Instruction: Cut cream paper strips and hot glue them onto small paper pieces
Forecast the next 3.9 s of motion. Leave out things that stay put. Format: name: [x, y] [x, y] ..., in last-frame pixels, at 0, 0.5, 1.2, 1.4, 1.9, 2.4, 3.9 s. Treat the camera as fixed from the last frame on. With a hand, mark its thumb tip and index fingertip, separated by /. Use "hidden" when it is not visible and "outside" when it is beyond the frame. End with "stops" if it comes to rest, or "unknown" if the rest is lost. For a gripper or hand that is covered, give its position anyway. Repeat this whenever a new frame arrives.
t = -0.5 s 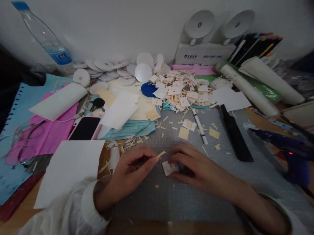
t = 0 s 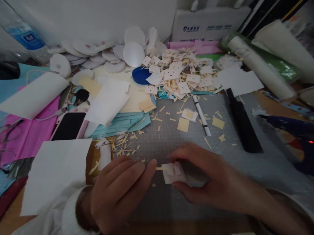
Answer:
small white paper square: [173, 173] [175, 174] [174, 171] [175, 169] [172, 176] [171, 178] [166, 158]
cream paper strip: [159, 168] [164, 172] [166, 170] [163, 169] [165, 177] [163, 178] [154, 166]
left hand: [144, 180]/[157, 165] [146, 186]/[163, 175] [151, 178]/[160, 168] [147, 166]/[156, 154] [162, 176]/[154, 186] [159, 177]/[151, 187] [144, 174]/[145, 186]
right hand: [178, 182]/[172, 165] [178, 186]/[173, 169] [177, 180]/[176, 170] [178, 178]/[176, 168] [179, 186]/[174, 175] [177, 187]/[173, 182] [201, 187]/[194, 179]

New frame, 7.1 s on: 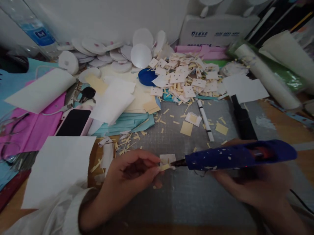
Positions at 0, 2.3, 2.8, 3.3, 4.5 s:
blue hot glue gun: [245, 157] hidden [310, 144] [305, 143] [305, 143]
cream paper strip: [165, 167] [161, 164] [156, 161] [161, 173] [180, 158]
left hand: [161, 170]/[161, 164] [157, 167]/[154, 164] [154, 170]/[152, 164] [160, 186]/[136, 169] [163, 172]/[164, 161]

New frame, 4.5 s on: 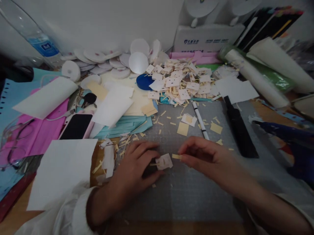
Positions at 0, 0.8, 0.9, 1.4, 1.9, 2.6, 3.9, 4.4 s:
small white paper square: [164, 162] [167, 174] [167, 174] [168, 178] [169, 179] [166, 153] [165, 150] [165, 150]
cream paper strip: [154, 164] [155, 174] [155, 174] [154, 176] [156, 178] [157, 153] stops
cream paper strip: [177, 157] [175, 175] [176, 175] [180, 180] [175, 179] [175, 152] [174, 149] [174, 149]
left hand: [162, 171]/[163, 160] [163, 183]/[163, 170] [164, 185]/[163, 169] [164, 189]/[162, 172] [165, 192]/[165, 175] [163, 161]/[163, 149] [144, 199]/[158, 190] [149, 179]/[164, 179]
right hand: [179, 157]/[182, 156] [180, 174]/[184, 169] [180, 175]/[184, 170] [179, 175]/[177, 171] [174, 180]/[177, 182] [207, 163]/[202, 156] [190, 160]/[189, 163] [188, 156]/[185, 159]

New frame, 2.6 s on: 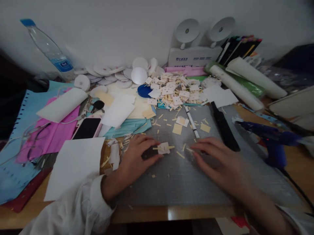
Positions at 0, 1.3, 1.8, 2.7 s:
left hand: [161, 154]/[161, 144] [145, 176]/[156, 169] [149, 163]/[160, 161] [143, 154]/[151, 154]
right hand: [196, 153]/[191, 148] [183, 153]/[183, 157] [182, 151]/[179, 154] [185, 151]/[180, 150]

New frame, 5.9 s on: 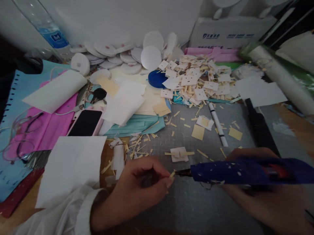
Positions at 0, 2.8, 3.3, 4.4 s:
blue hot glue gun: [255, 172] outside stops
cream paper strip: [172, 175] [169, 184] [178, 204] hidden
left hand: [172, 178]/[168, 182] [174, 195]/[172, 203] [185, 215]/[180, 216] [149, 159]/[152, 160]
right hand: [219, 169]/[228, 159] outside/[248, 218] [180, 210]/[177, 209] [188, 167]/[184, 172]

